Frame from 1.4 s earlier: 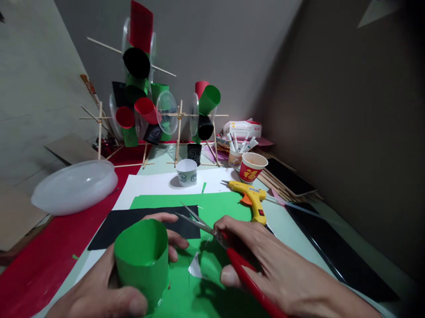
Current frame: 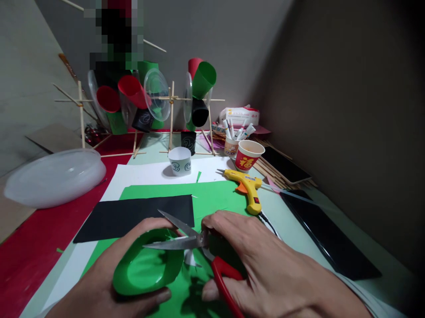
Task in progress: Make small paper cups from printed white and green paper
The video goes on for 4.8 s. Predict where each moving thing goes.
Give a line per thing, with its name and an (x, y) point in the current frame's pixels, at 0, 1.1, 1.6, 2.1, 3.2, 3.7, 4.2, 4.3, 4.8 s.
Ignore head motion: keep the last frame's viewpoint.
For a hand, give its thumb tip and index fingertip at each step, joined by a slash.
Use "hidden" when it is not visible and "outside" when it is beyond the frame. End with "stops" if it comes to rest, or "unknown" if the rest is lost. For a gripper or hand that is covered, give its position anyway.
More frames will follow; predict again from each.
green paper cup: (149, 263) (147, 263) (148, 265) (151, 258) (157, 258) (157, 259) (157, 260) (157, 255) (149, 266)
red-handled scissors: (206, 245) (211, 248) (213, 251) (216, 245) (215, 243) (212, 245) (215, 244) (216, 242) (209, 245)
left hand: (161, 285)/(165, 230) (167, 298)/(171, 233) (165, 309)/(178, 234) (161, 297)/(167, 224) (145, 277)/(163, 223) unknown
right hand: (198, 294)/(203, 242) (221, 272)/(226, 264) (229, 273)/(236, 268) (230, 264)/(236, 261) (226, 263)/(234, 262) (220, 268)/(229, 260) (232, 265)/(237, 259) (229, 264)/(236, 258) (213, 266)/(231, 258)

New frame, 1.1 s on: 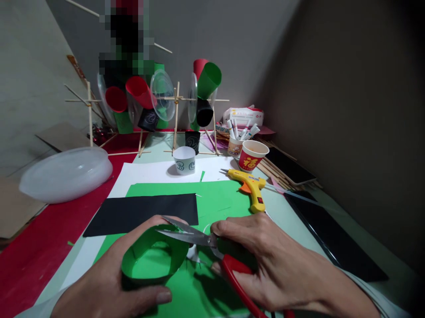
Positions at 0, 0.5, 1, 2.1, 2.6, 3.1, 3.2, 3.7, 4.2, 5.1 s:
green paper cup: (154, 257) (155, 259) (158, 252) (163, 253) (163, 254) (164, 254) (164, 250) (154, 261) (153, 269) (131, 198)
red-handled scissors: (215, 245) (217, 248) (221, 242) (219, 240) (217, 242) (219, 241) (221, 239) (213, 242) (215, 250) (222, 212)
left hand: (173, 291)/(176, 230) (172, 301)/(184, 231) (168, 289)/(172, 221) (152, 270)/(168, 220) unknown
right hand: (226, 268)/(230, 261) (233, 269)/(241, 264) (234, 261)/(241, 258) (230, 260)/(238, 259) (224, 265)/(233, 257) (236, 262)/(241, 256) (234, 261)/(240, 255) (218, 263)/(236, 255) (241, 270)/(242, 260) (226, 224)/(232, 225)

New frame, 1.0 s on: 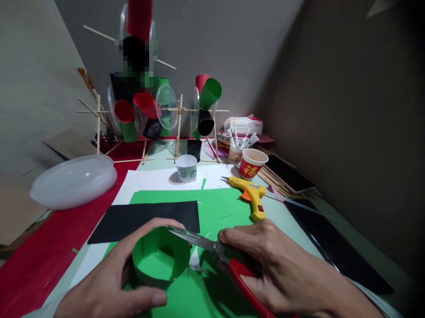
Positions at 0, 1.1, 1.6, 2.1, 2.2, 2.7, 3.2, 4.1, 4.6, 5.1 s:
green paper cup: (161, 260) (166, 261) (166, 261) (167, 262) (167, 258) (157, 269) (156, 277) (137, 206) (153, 170) (169, 168)
red-handled scissors: (222, 250) (221, 249) (218, 250) (221, 249) (222, 248) (215, 251) (217, 258) (223, 220) stops
left hand: (171, 297)/(175, 229) (156, 277)/(171, 228) unknown
right hand: (235, 270)/(241, 266) (231, 269)/(239, 268) (226, 274)/(234, 265) (237, 271)/(242, 265) (235, 270)/(241, 264) (219, 272)/(236, 264) (242, 280)/(242, 269) (227, 232)/(233, 233) (228, 234)/(230, 233) (219, 241)/(234, 235)

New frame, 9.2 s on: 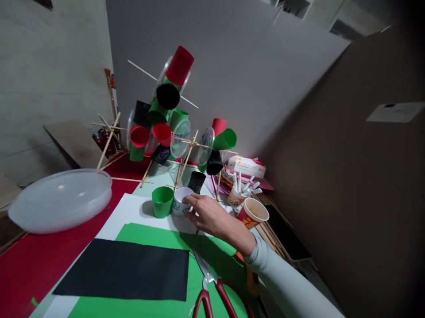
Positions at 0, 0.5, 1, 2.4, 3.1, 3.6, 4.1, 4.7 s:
green paper cup: (162, 201) (162, 202) (157, 197) (141, 221) (165, 201) (161, 201) (163, 202) (159, 199)
white printed paper cup: (181, 201) (179, 206) (175, 213) (198, 245) (219, 222) (185, 208) (185, 204) (183, 201)
right hand: (189, 213)/(186, 209) (174, 209)/(168, 202) (172, 195)/(176, 205) (204, 248)/(209, 223) (218, 217)/(218, 210) (178, 207)/(178, 197) (182, 212)/(195, 182) (197, 222)/(200, 193)

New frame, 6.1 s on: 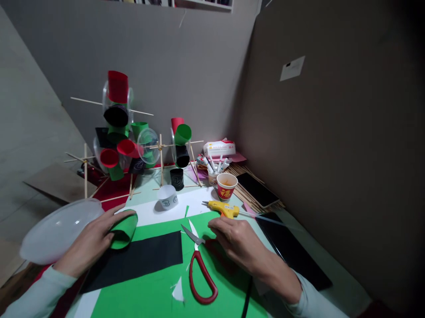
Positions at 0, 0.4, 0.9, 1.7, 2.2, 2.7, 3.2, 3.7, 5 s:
green paper cup: (124, 230) (145, 187) (162, 183) (143, 183) (149, 202) (152, 203) (152, 198) (149, 201) (151, 197)
white printed paper cup: (168, 197) (168, 197) (168, 197) (168, 197) (168, 197) (169, 197) (164, 185) (164, 193) (166, 190)
black patterned paper cup: (177, 178) (177, 178) (177, 178) (177, 178) (177, 178) (177, 178) (177, 178) (177, 178) (182, 189)
left hand: (113, 234)/(132, 214) (150, 179)/(149, 179) (167, 177)/(164, 177) (153, 175)/(150, 176) (156, 193)/(156, 189) (161, 196)/(163, 192) (156, 187)/(156, 184) (159, 192)/(160, 188) (160, 188)/(162, 183)
right hand: (218, 231)/(213, 237) (219, 232)/(216, 238) (220, 237)/(218, 242) (220, 235)/(219, 245) (219, 233)/(215, 241) (220, 234)/(218, 243) (222, 237)/(221, 245) (196, 206)/(194, 203) (188, 195)/(187, 187)

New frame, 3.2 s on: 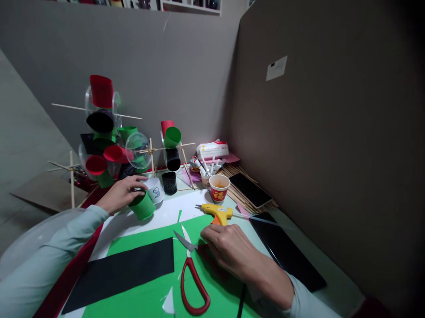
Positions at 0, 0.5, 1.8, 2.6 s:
black patterned paper cup: (169, 183) (169, 183) (174, 194) hidden
left hand: (146, 193)/(147, 189) (151, 197)/(152, 193) (151, 194)/(153, 188) (143, 205)/(135, 195)
right hand: (214, 241)/(213, 250) (188, 211)/(185, 207) (180, 200)/(179, 191) (161, 192)/(157, 193)

